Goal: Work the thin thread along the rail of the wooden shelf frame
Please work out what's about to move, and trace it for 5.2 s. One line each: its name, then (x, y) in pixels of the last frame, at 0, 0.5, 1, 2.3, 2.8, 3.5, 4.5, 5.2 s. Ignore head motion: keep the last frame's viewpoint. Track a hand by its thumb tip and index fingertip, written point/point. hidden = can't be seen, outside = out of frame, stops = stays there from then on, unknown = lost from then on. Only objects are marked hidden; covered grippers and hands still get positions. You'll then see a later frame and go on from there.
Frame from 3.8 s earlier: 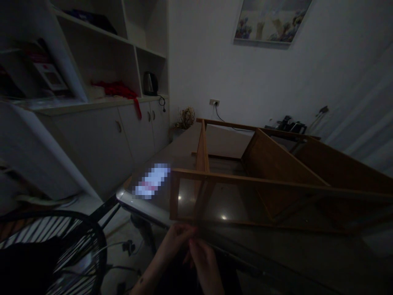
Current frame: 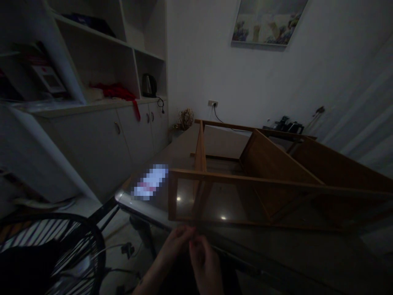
right hand: (191, 245)/(189, 244) (193, 241)/(188, 242) (190, 246)/(188, 245) (191, 243)/(186, 244) (194, 241)/(188, 246) (195, 240)/(189, 256) (191, 241)/(188, 236) (191, 238)/(184, 238)

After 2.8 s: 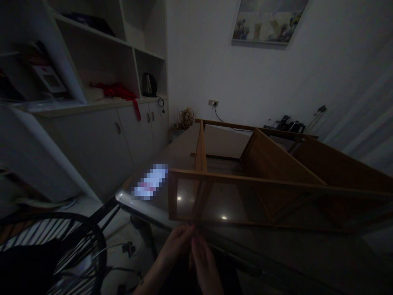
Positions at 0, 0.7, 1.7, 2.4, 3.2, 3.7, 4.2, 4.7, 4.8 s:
right hand: (194, 241)/(188, 246) (196, 240)/(189, 256) (191, 241)/(188, 236) (192, 238)/(185, 238) unknown

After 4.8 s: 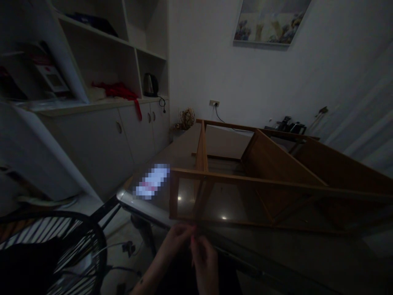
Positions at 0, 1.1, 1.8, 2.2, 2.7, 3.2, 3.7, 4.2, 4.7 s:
left hand: (196, 227)/(194, 238) (195, 226)/(192, 239) (196, 226)/(193, 237) (196, 226)/(194, 237) (195, 225)/(198, 238) (196, 227)/(195, 236) (195, 227)/(197, 237) (196, 226)/(195, 234) (195, 225)/(200, 233)
right hand: (192, 240)/(190, 251) (190, 246)/(185, 254) (193, 243)/(186, 247) (193, 243)/(187, 242) (194, 241)/(189, 233) (192, 238)/(189, 241) (195, 243)/(188, 242) (190, 239)/(188, 236) (193, 244)/(191, 239)

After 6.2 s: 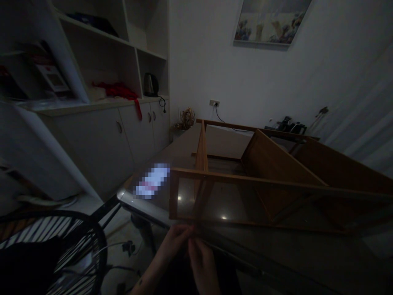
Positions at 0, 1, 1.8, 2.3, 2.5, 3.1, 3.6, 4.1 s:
right hand: (191, 242)/(186, 236) (202, 238)/(190, 249) (194, 246)/(192, 239) (197, 240)/(189, 242) (192, 241)/(189, 245) (194, 241)/(190, 236) (191, 243)/(185, 245) (190, 246)/(191, 243)

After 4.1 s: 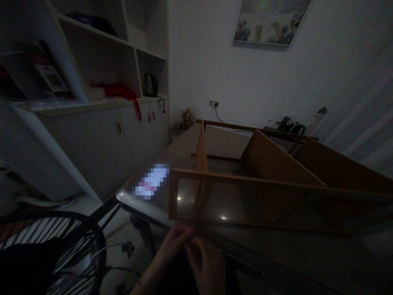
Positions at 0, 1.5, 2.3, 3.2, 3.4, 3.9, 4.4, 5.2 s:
right hand: (189, 246)/(190, 244) (186, 249)/(191, 243) (190, 245)/(193, 242) (190, 244)/(192, 243) (187, 245)/(190, 248) (197, 241)/(190, 242) (188, 245)/(188, 246) (197, 249)/(191, 242)

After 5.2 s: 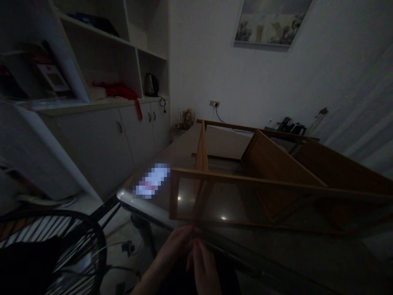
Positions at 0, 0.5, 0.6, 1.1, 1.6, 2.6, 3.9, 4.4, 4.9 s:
right hand: (197, 249)/(191, 241) (193, 244)/(188, 245) (192, 244)/(186, 246) (192, 243)/(189, 242) (192, 242)/(184, 244) (195, 239)/(187, 251) (193, 240)/(187, 235) (192, 240)/(187, 234) (194, 235)/(181, 255)

